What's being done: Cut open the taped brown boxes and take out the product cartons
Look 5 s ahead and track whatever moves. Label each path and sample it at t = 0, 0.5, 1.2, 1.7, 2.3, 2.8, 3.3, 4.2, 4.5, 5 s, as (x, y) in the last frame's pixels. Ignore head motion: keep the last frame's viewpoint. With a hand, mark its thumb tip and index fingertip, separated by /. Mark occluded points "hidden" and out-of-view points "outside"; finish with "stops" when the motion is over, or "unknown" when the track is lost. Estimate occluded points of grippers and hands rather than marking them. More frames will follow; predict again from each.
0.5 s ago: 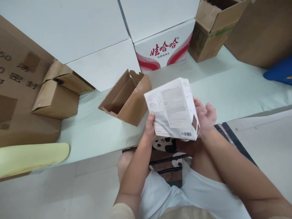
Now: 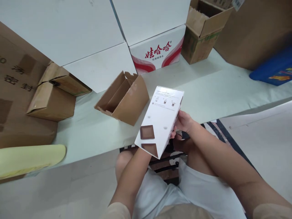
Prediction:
open brown cardboard box: (125, 99) (119, 99) (116, 96) stops
white Super Meal carton: (160, 120) (173, 106) (163, 119) (160, 134) (168, 115) (163, 102) (181, 82) (198, 63) (196, 54) (190, 51)
left hand: (159, 113)/(169, 113) (134, 115)/(134, 115) (134, 112)/(132, 109) (149, 126)/(147, 119) (153, 107)/(156, 112) (146, 99)/(147, 97) (144, 111)/(141, 107) (142, 124)/(140, 118) stops
right hand: (177, 111)/(167, 119) (190, 95)/(173, 98) (170, 103)/(168, 104) (167, 127)/(168, 109) (170, 102)/(169, 102) unknown

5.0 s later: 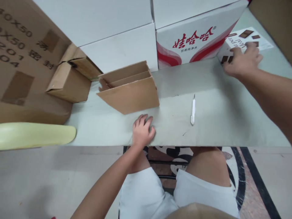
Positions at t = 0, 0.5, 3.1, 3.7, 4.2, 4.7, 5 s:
open brown cardboard box: (129, 89) (131, 92) (236, 48) stops
white Super Meal carton: (242, 45) (253, 57) hidden hidden hidden hidden hidden
taped brown cardboard box: (69, 83) (69, 83) (69, 83) (69, 83) (70, 84) (75, 89) (78, 91)
left hand: (151, 127)/(151, 118) (151, 127)/(152, 119) (151, 128)/(152, 119) (134, 118)/(135, 111) (66, 90)/(50, 89) unknown
right hand: (222, 63)/(228, 52) (140, 70)/(147, 71) (217, 78)/(218, 71) (193, 123)/(198, 115) (190, 123)/(195, 116) (190, 121)/(194, 113) (189, 121)/(190, 112)

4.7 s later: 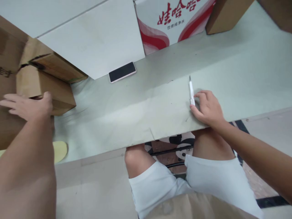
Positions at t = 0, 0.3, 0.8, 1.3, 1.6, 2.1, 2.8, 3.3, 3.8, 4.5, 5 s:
white utility knife: (192, 92) (192, 92) (190, 89) (211, 82) (214, 80) (223, 74) (225, 45) (192, 58) (202, 63) (206, 56) (220, 50)
taped brown cardboard box: (47, 97) (53, 100) (91, 115) (184, 119) (186, 106) (174, 101) (163, 108) (152, 97) (152, 103) (164, 94) (169, 93)
right hand: (191, 105)/(193, 96) (190, 104)/(189, 95) (190, 105)/(189, 100) (202, 98)/(203, 92) (209, 98)/(210, 87) (238, 83)/(237, 79) (288, 21)/(285, 23) (224, 17)/(215, 20) (237, 29)/(237, 25) (207, 45)/(242, 8) (228, 37)/(255, 12)

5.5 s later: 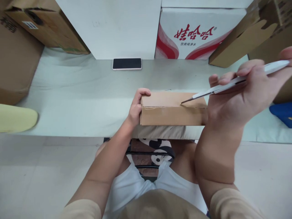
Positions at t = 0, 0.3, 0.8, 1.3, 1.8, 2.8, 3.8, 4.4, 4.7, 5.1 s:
white utility knife: (235, 82) (235, 88) (235, 88) (235, 94) (238, 91) (240, 90) (231, 93) (235, 94) (239, 95) (241, 94)
right hand: (246, 69)/(275, 56) (258, 71)/(279, 63) (260, 71)/(275, 66) (271, 77)/outside (276, 76)/(288, 73) (264, 76)/(281, 74) (246, 84)/(265, 81) (251, 86)/(271, 84) (255, 87)/(276, 85) outside

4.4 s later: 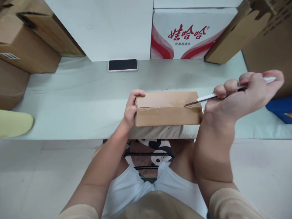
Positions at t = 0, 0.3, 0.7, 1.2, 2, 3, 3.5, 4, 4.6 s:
white utility knife: (228, 92) (233, 93) (235, 92) (216, 97) (196, 102) (196, 102) hidden hidden hidden
taped brown cardboard box: (168, 109) (169, 109) (169, 108) (168, 109) (168, 108) (173, 110) (173, 108) (173, 109) (169, 119)
left hand: (141, 105)/(142, 98) (141, 104)/(142, 97) (141, 103)/(141, 96) (137, 97)/(139, 94) (139, 93)/(138, 95) (131, 102)/(139, 105) (130, 106)/(133, 114) (132, 114)/(129, 116) (139, 117)/(134, 120)
right hand: (244, 84)/(262, 81) (247, 84)/(267, 82) (289, 83)/(288, 88) unknown

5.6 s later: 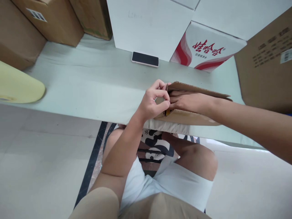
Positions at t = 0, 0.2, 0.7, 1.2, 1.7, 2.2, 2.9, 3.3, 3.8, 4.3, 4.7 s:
left hand: (169, 102)/(166, 106) (169, 101)/(166, 106) (171, 99)/(167, 106) (173, 99)/(167, 106) (173, 99)/(167, 106) (174, 100)/(168, 106) (171, 99)/(168, 105) (173, 98)/(166, 106) (171, 97)/(166, 105) stops

